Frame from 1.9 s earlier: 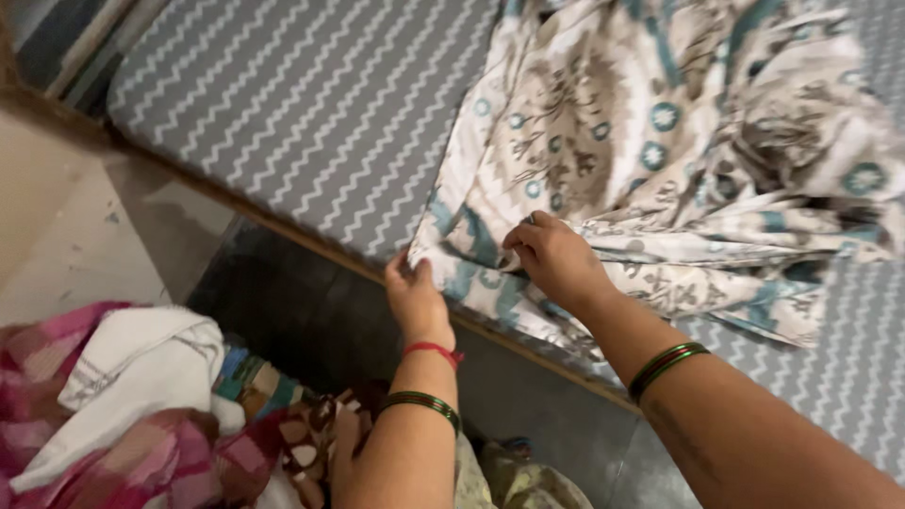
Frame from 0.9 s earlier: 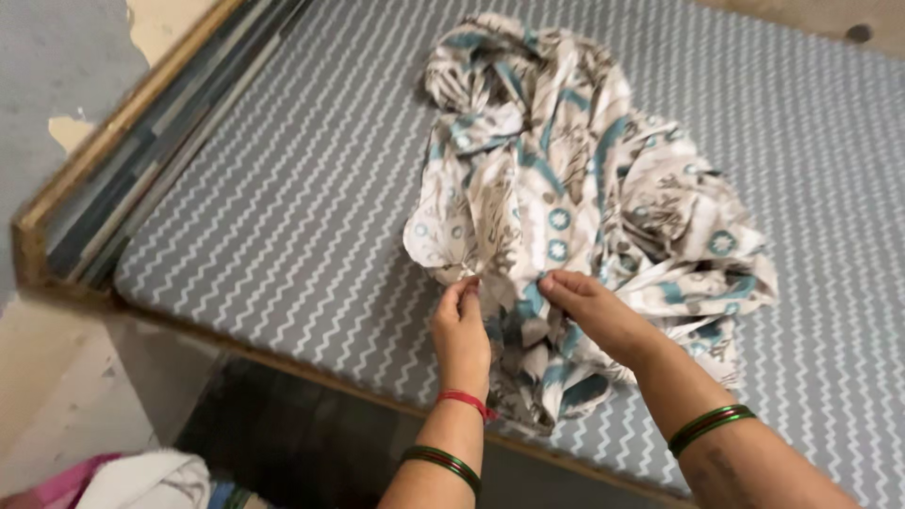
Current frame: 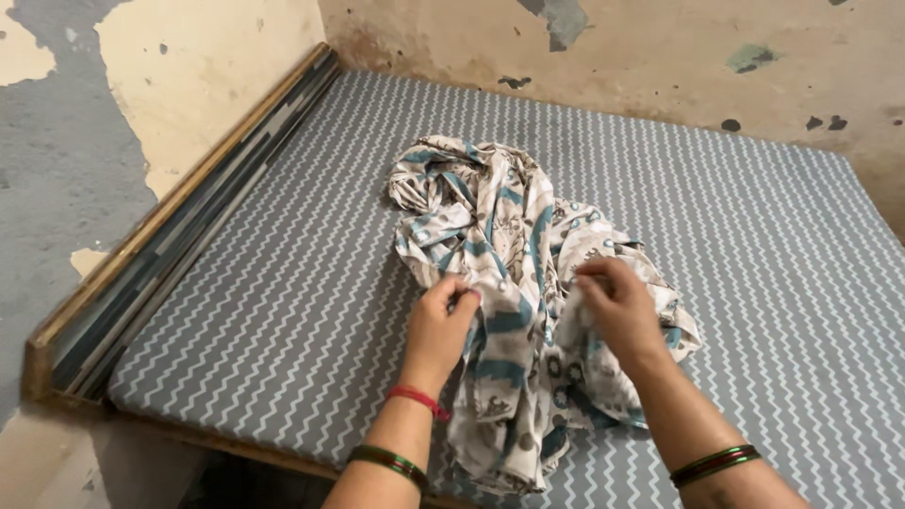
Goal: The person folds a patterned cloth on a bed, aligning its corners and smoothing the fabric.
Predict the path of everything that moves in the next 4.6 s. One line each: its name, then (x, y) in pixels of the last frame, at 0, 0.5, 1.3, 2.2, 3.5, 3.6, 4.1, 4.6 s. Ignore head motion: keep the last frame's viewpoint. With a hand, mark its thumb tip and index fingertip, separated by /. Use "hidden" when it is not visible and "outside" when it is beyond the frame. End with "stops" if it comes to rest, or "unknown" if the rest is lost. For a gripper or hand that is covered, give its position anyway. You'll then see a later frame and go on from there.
white and teal patterned cloth: (526, 297) (537, 297) (535, 284) (535, 284) (541, 291) (542, 293) (552, 312) (572, 318)
left hand: (475, 294)/(471, 299) (493, 279)/(511, 269) (509, 307)/(534, 285) (525, 304)/(527, 288) (571, 291)/(567, 280) (573, 280)/(570, 264) (608, 257)/(606, 259) (678, 200)/(662, 200)
right hand: (580, 281)/(576, 274) (528, 296)/(530, 295) (533, 314)/(539, 321) (540, 311)/(539, 311) (593, 283)/(584, 283) (590, 285)/(580, 279) (622, 260)/(612, 253) (677, 270)/(680, 272)

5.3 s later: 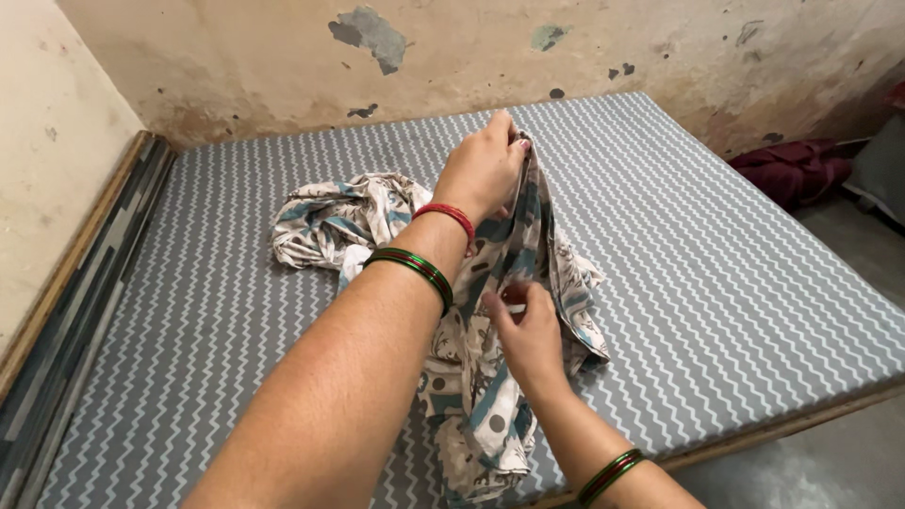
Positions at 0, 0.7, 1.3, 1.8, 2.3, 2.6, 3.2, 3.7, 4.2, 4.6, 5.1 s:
white and teal patterned cloth: (474, 304) (471, 301) (462, 308) (451, 304) (454, 298) (453, 298) (463, 294) (463, 299) (462, 296) (454, 294) (465, 274)
left hand: (523, 142)/(511, 148) (484, 124)/(473, 127) (485, 118)/(477, 124) (404, 113)/(399, 118) (436, 96)/(430, 103) (461, 102)/(455, 109) (480, 92)/(470, 97) (481, 92)/(469, 101) (471, 90)/(460, 98) (418, 104)/(411, 109) (379, 63)/(371, 72)
right hand: (488, 296)/(508, 297) (514, 331)/(519, 322) (531, 309)/(536, 298) (518, 315)/(537, 318) (518, 321)/(525, 330) (521, 323)/(517, 333) (531, 322)/(540, 315) (551, 335)/(552, 328) (497, 336)/(514, 323) (552, 333)/(555, 328) (595, 261)/(596, 254)

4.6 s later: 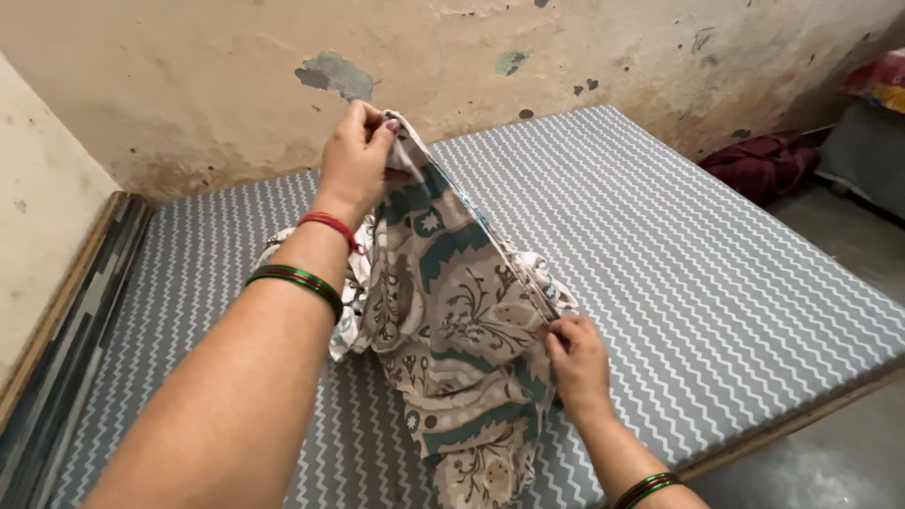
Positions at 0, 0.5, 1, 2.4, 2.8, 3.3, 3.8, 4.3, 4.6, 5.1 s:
white and teal patterned cloth: (445, 304) (455, 283) (449, 257) (416, 292) (413, 295) (412, 303) (413, 297) (419, 306) (416, 307) (426, 312)
left hand: (392, 124)/(386, 129) (350, 90)/(344, 99) (235, 99)/(230, 112) (394, 270)/(404, 255) (394, 267)/(410, 255) (403, 260)/(421, 249) (413, 254)/(429, 250) (403, 221)/(418, 219) (397, 208)/(411, 207) (351, 220)/(361, 214)
right hand: (548, 334)/(550, 329) (585, 259)/(585, 252) (551, 148)/(554, 146) (458, 332)/(460, 332) (471, 331)/(484, 316) (470, 318)/(477, 299) (493, 319)/(492, 300) (512, 340)/(527, 327) (505, 351)/(516, 332) (557, 305)/(558, 298)

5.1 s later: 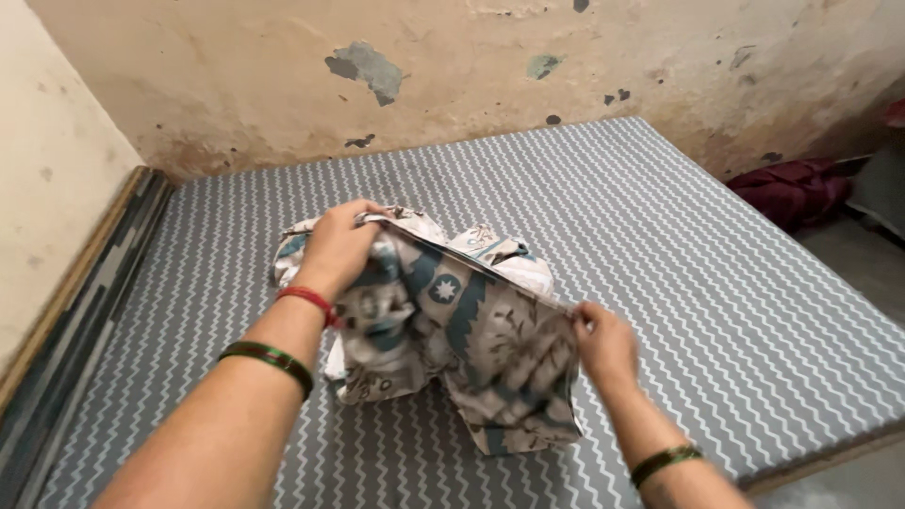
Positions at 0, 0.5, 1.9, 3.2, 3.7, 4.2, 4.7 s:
white and teal patterned cloth: (445, 318) (462, 246) (433, 294) (274, 116) (267, 173) (65, 0) (65, 50)
left hand: (379, 221)/(388, 216) (322, 128)/(324, 126) (379, 299)/(374, 279) outside outside outside outside
right hand: (576, 318)/(577, 311) (594, 210)/(590, 196) (563, 397)/(571, 392) outside outside outside outside

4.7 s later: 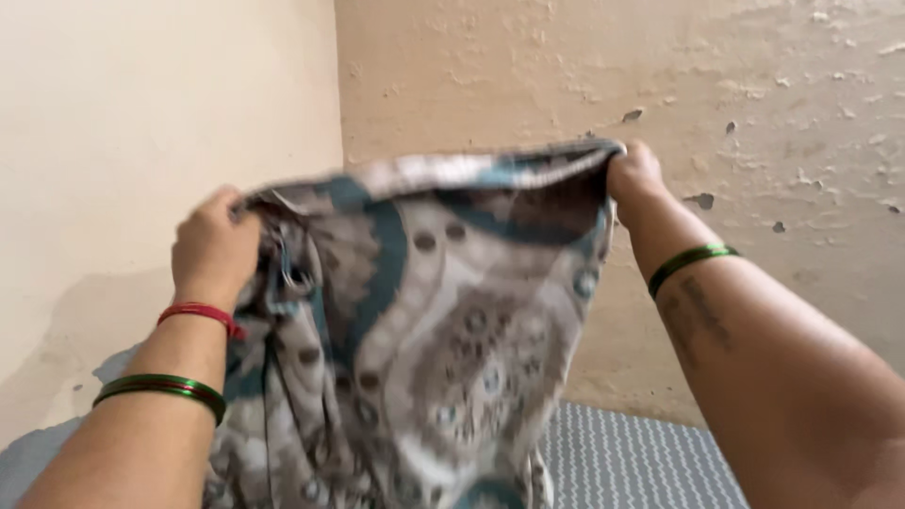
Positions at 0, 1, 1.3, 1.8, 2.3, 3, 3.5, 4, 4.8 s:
white and teal patterned cloth: (417, 332) (426, 310) (577, 415) outside (530, 500) (525, 500) (524, 501) (520, 488) (473, 485)
left hand: (255, 213)/(248, 203) (319, 138)/(312, 114) (579, 350)/(577, 332) outside outside outside outside outside/(570, 505) outside
right hand: (621, 153)/(615, 151) (692, 173)/(667, 178) (809, 369)/(832, 367) outside outside outside outside outside outside

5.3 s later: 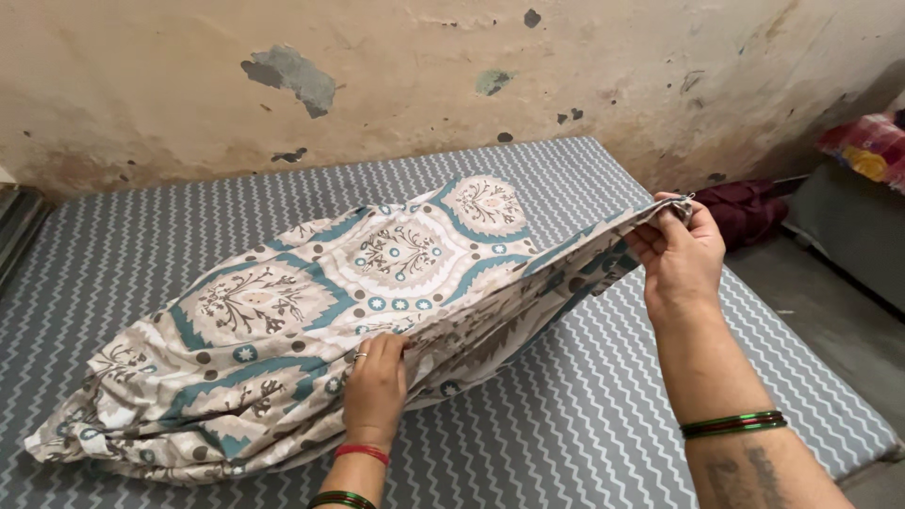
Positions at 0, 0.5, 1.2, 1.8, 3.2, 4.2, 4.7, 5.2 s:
left hand: (399, 359)/(404, 342) (425, 369)/(418, 361) (369, 278)/(364, 272) (447, 353)/(430, 321) (385, 302)/(367, 284) (420, 322)/(418, 309) (372, 334)/(365, 327) (371, 337)/(365, 328)
right hand: (666, 210)/(665, 200) (669, 211)/(670, 202) (681, 209)/(681, 202) (703, 222)/(702, 213) (661, 218)/(663, 212) (707, 200)/(708, 190) (648, 200)/(650, 193) (651, 197)/(651, 189)

